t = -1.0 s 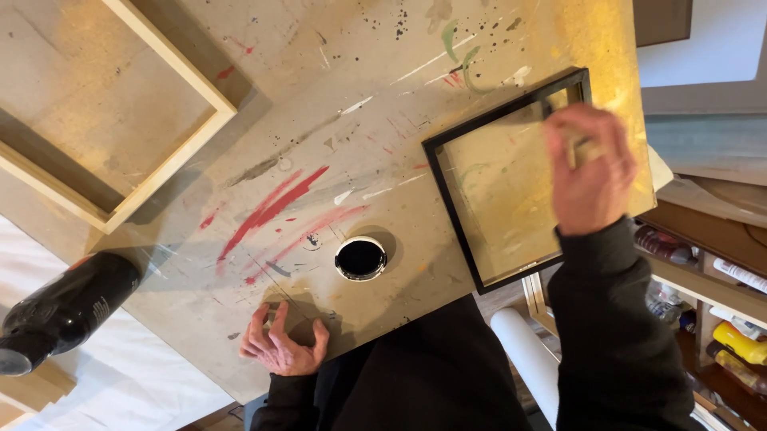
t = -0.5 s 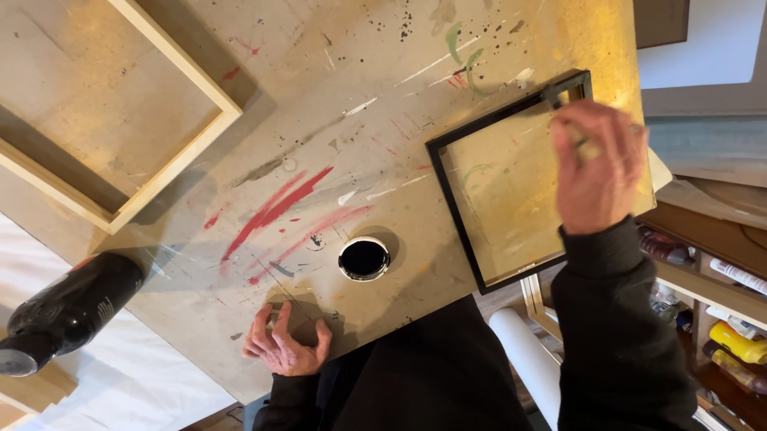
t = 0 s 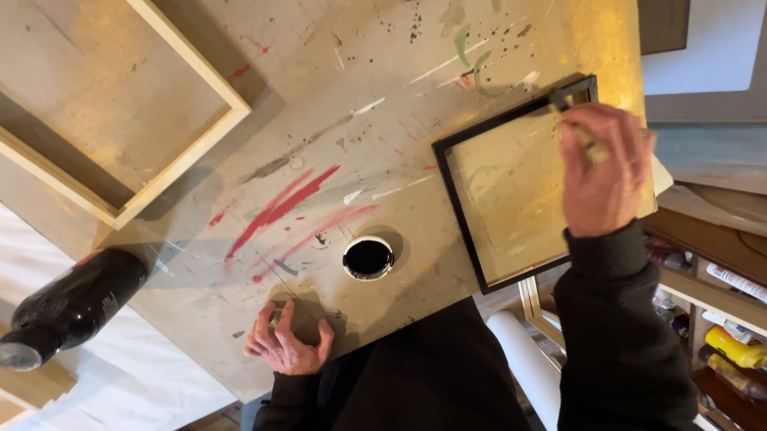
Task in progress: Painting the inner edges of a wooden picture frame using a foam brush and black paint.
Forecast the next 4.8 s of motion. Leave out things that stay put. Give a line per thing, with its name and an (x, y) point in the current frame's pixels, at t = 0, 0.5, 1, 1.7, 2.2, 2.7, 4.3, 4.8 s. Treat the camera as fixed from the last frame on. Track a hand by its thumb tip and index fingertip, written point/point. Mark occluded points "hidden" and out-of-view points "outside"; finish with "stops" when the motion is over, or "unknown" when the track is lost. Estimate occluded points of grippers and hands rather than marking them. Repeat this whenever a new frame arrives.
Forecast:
foam brush with wooden handle: (578, 127) (576, 142) (557, 119) (636, 56) (642, 90) (647, 121) hidden hidden
unpainted wooden picture frame: (102, 93) (102, 93) (102, 93) (102, 93) (102, 93) (125, 117) outside outside
unpainted wooden picture frame: (104, 99) (104, 99) (104, 99) (104, 99) (104, 99) (132, 118) outside outside
left hand: (321, 318)/(288, 304) (324, 318)/(291, 303) (325, 319)/(291, 303) (327, 322)/(294, 306) (304, 326)/(272, 320) (215, 190)/(191, 164) outside (64, 413)/(64, 397)
right hand: (567, 124)/(572, 127) (561, 135)/(566, 133) (561, 115)/(566, 111) (643, 49)/(650, 38) unknown

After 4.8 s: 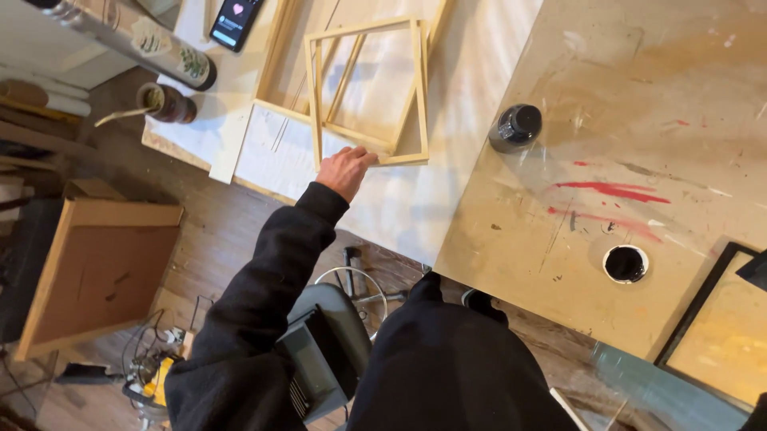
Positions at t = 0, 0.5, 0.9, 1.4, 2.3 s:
foam brush with wooden handle: hidden outside outside (766, 322) (702, 309)
unpainted wooden picture frame: (369, 93) (391, 99) (607, 268) (564, 253) (575, 257)
unpainted wooden picture frame: (364, 86) (369, 115) stops
left hand: (359, 165)/(371, 159) (384, 197)/(395, 193) (526, 352)/(540, 335) (505, 314)/(512, 307) (487, 287)/(481, 269)

